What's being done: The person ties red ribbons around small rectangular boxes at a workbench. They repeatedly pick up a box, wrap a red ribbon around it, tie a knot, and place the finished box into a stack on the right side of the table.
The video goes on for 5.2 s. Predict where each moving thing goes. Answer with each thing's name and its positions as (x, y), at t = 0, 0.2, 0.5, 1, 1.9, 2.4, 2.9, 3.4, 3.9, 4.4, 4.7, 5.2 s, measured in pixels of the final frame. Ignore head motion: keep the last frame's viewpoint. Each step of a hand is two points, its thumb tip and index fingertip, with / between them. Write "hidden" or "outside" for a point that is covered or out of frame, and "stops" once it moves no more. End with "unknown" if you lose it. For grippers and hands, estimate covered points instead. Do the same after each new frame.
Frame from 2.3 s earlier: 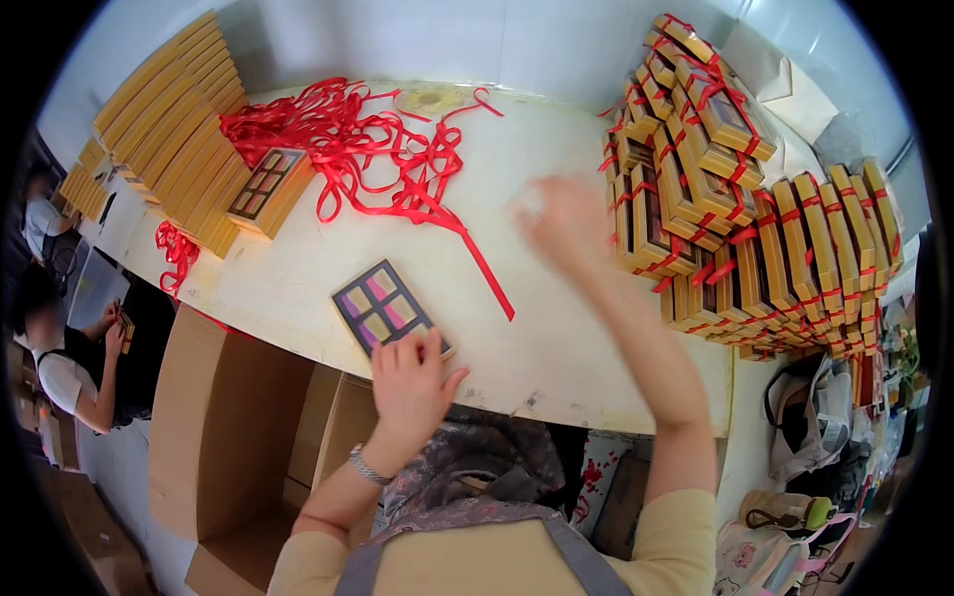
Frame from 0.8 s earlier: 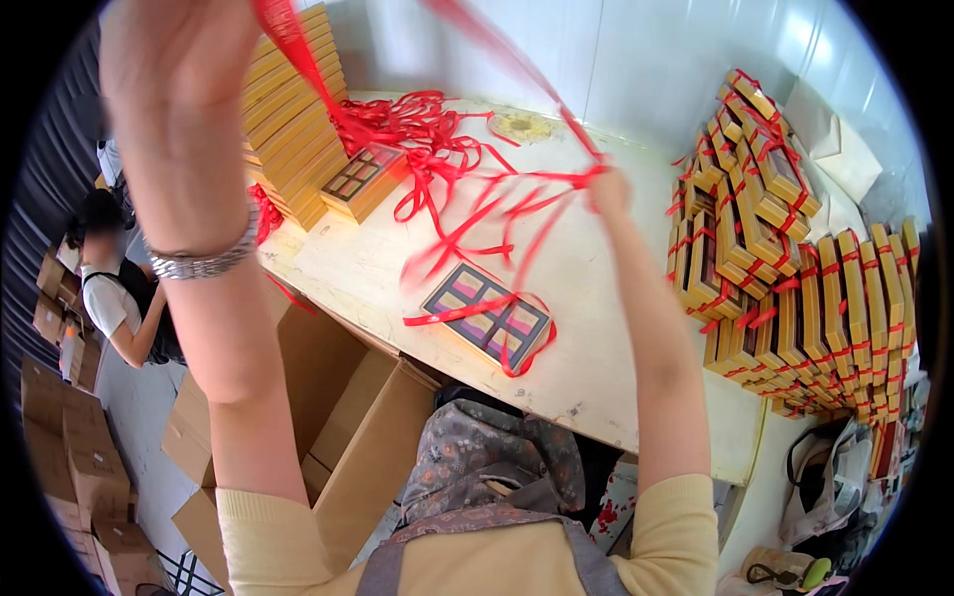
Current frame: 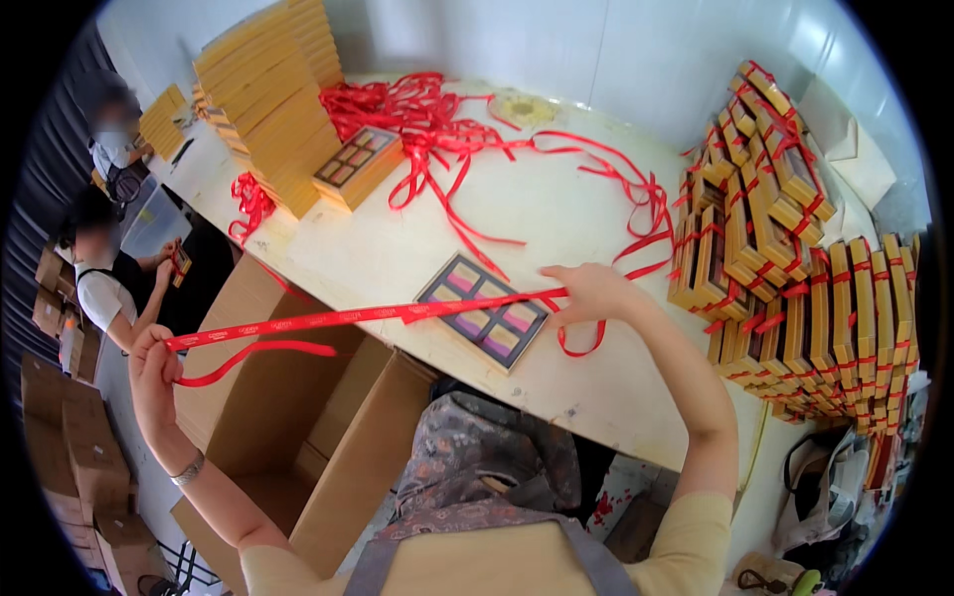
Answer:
gold gift box with six-pane lid: (483, 310) (483, 310) (483, 310) (483, 310) (483, 310) (477, 336) (481, 506) (490, 574) (489, 575) (488, 567) (491, 564) (497, 553)
red satin ribbon: (358, 314) (376, 281) (415, 246) (483, 320) (471, 297) (463, 325) (553, 419) (509, 519) (501, 527) (500, 516) (482, 515) (493, 516)
left hand: (156, 343)/(163, 347) (190, 319)/(200, 321) (248, 399)/(260, 406) (329, 462)/(334, 457) (453, 305)/(463, 316) (440, 352)/(434, 374) (441, 520)/(451, 494) (449, 552)/(462, 548) (503, 548)/(505, 519) (499, 538)/(501, 536) (487, 537)/(492, 529) (501, 498)/(493, 500)
right hand: (546, 316)/(541, 296) (598, 247)/(599, 237) (583, 260)/(581, 218) (590, 154)/(596, 128) (471, 304)/(448, 283) (479, 307)/(493, 302) (562, 513)/(563, 507) (506, 557)/(500, 549) (509, 551)/(499, 536) (518, 537)/(513, 528) (507, 534)/(502, 525) (504, 535)/(499, 530)

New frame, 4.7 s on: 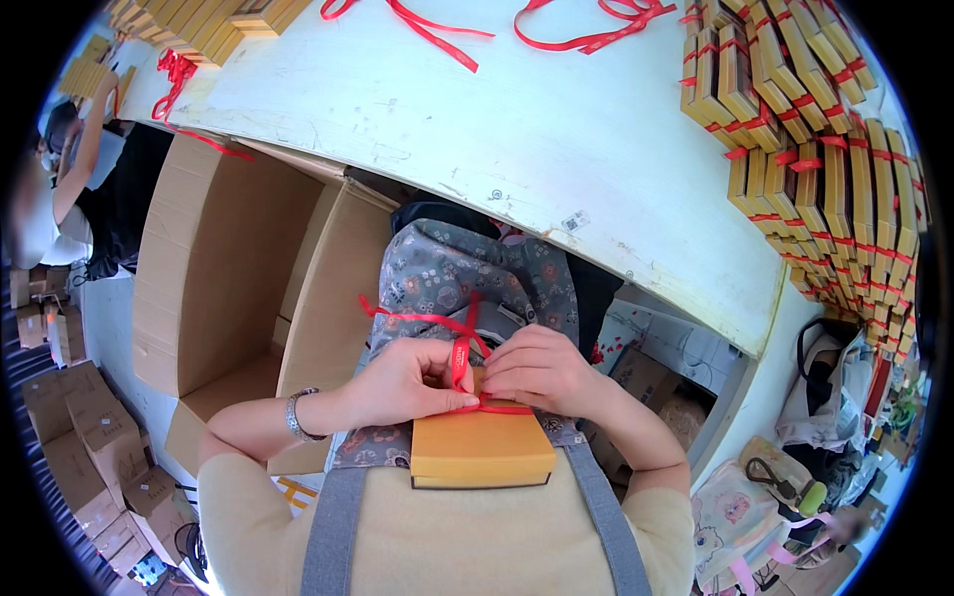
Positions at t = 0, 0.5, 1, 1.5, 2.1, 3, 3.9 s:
gold gift box with six-pane lid: (480, 444) (487, 428) (488, 413) (452, 100) (451, 92) stops
red satin ribbon: (464, 372) (478, 373) (474, 369) (431, 109) (473, 126) (428, 68) (441, 104)
left hand: (472, 403)/(479, 391) (487, 347)/(478, 349) (445, 444)/(466, 398) (371, 102)/(391, 114) (385, 131)/(375, 123) (481, 91)/(472, 61) (414, 110)/(426, 86)
right hand: (498, 396)/(491, 384) (494, 397)/(487, 389) (490, 371)/(479, 365) (602, 148)/(597, 169) (526, 131)/(536, 147) (373, 17)/(366, 44) (448, 75)/(436, 80)

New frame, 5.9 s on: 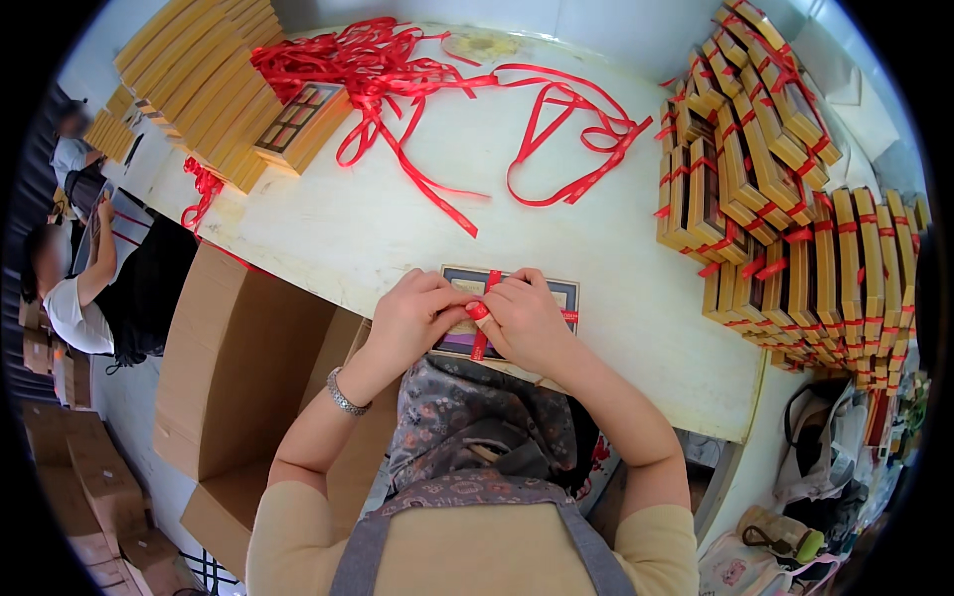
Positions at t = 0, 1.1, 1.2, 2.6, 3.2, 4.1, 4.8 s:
red satin ribbon: (480, 311) (445, 350) (499, 311) (486, 319) (489, 313) stops
left hand: (462, 311)/(465, 302) (485, 312)/(486, 274) (481, 310)/(485, 301) (472, 315)/(467, 303) (472, 303)/(474, 298) (462, 293)/(461, 281) (461, 289)/(458, 278)
right hand: (480, 316)/(486, 311) (464, 328)/(457, 302) (470, 429)/(472, 407) (494, 309)/(496, 305) (494, 307)/(499, 297) (521, 303)/(532, 312) (519, 306)/(530, 311)

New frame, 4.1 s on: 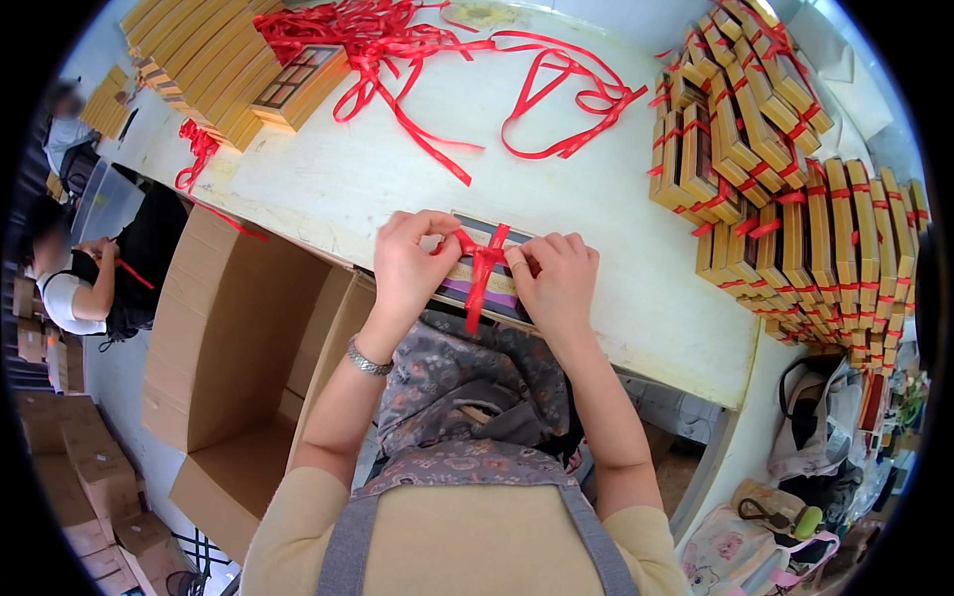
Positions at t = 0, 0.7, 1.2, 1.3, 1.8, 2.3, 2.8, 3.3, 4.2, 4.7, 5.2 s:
gold gift box with six-pane lid: (495, 271) (495, 271) (493, 271) (498, 271) (493, 288) (505, 264) (509, 264) (518, 273) (506, 271) (556, 215) (806, 88)
red satin ribbon: (486, 258) (486, 260) (489, 259) (489, 261) (480, 275) (498, 254) (492, 246) (504, 265) (492, 264) (561, 198) (801, 47)
gold gift box with six-pane lid: (298, 79) (298, 79) (298, 79) (298, 79) (298, 79) (298, 79) (298, 79) (298, 79) (298, 79) (294, 84) (343, 112)
left hand: (453, 240)/(452, 228) (452, 235)/(450, 224) (444, 254)/(441, 225) (443, 272)/(431, 197) (468, 330)/(497, 213) (473, 249)/(461, 220) (441, 236)/(449, 221) (440, 257)/(438, 250) (427, 277)/(443, 242) (300, 129)/(283, 96) (371, 162)/(374, 143)
right hand: (513, 251)/(524, 260) (511, 255)/(522, 260) (506, 277)/(529, 251) (509, 304)/(543, 233) (517, 344)/(511, 251) (527, 323)/(532, 237) (542, 316)/(583, 232) (520, 333)/(535, 223) (501, 323)/(532, 263) (559, 302)/(612, 195) (791, 56)/(798, 70)

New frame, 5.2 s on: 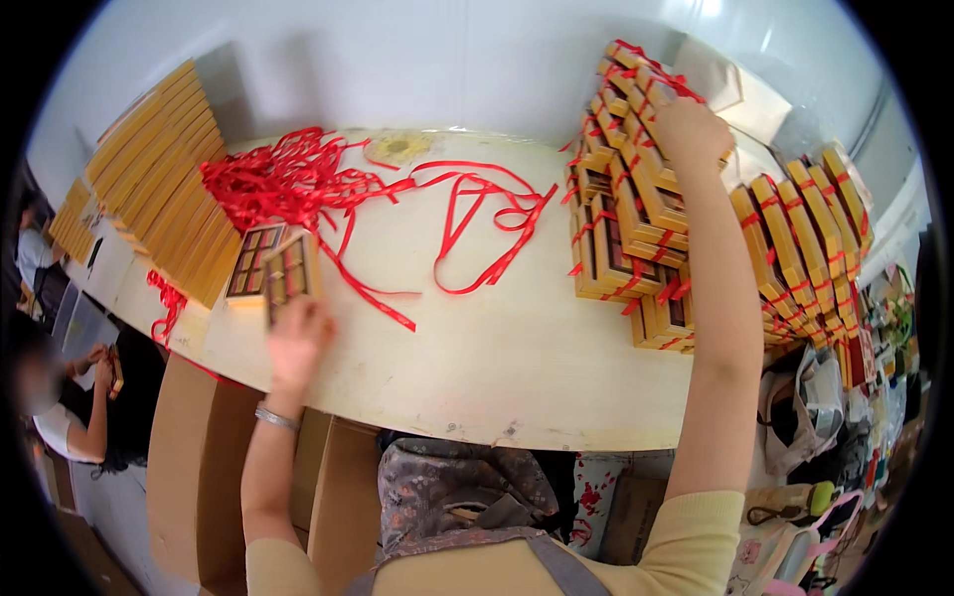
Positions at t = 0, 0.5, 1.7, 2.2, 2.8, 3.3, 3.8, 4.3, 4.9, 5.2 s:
gold gift box with six-pane lid: (692, 127) (677, 108) stops
gold gift box with six-pane lid: (291, 279) (408, 349) (410, 359) (410, 359) (443, 510) outside stops
red satin ribbon: (480, 246) (481, 242) (432, 311) (404, 343) (479, 514) (499, 541) (476, 564) (486, 557) (507, 579) (498, 578)
left hand: (324, 322)/(323, 306) (457, 393)/(441, 352) (392, 351)/(400, 357) (370, 370)/(376, 394) (417, 527)/(419, 505) (431, 595)/(441, 589) (486, 586)/(479, 568) (494, 588)/(474, 572) (499, 591)/(487, 574) (497, 589)/(477, 575)
right hand: (669, 106)/(681, 113) (473, 321)/(479, 314) (439, 257)/(425, 233) (428, 309)/(429, 310) (505, 497)/(498, 496) (510, 583)/(498, 581) (509, 575)/(472, 571) (517, 566)/(501, 564) (529, 571)/(523, 569) (528, 567)/(525, 562)

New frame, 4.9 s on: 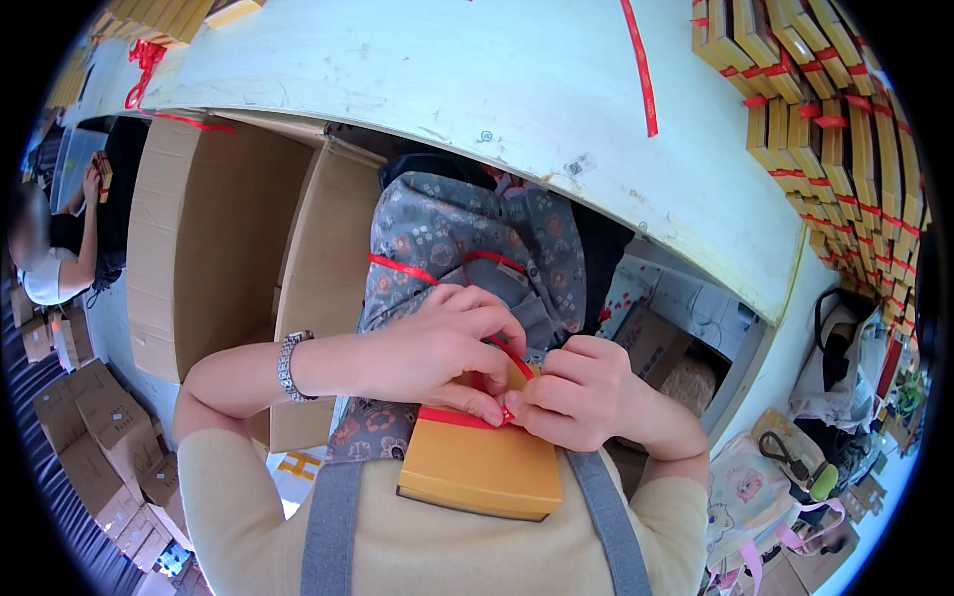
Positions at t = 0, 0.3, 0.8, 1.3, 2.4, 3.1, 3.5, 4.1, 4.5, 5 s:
gold gift box with six-pane lid: (481, 454) (477, 452) (470, 440) (500, 419) outside stops
red satin ribbon: (504, 408) (494, 406) (488, 386) (470, 375) (449, 53) (452, 9) (435, 59) (433, 50) (435, 39) (445, 79)
left hand: (489, 427)/(479, 394) (488, 425)/(465, 393) (458, 386)/(442, 368) (437, 459)/(454, 441) (330, 3)/(339, 4) (429, 7)/(448, 22) (407, 70)/(433, 43) (364, 21)/(388, 0) (340, 29)/(374, 5) (395, 62)/(428, 58)
right hand: (538, 407)/(532, 403) (543, 404)/(542, 397) (518, 390)/(497, 374) (509, 374)/(491, 368) (545, 18)/outside outside outside outside outside (474, 84)/(450, 73)

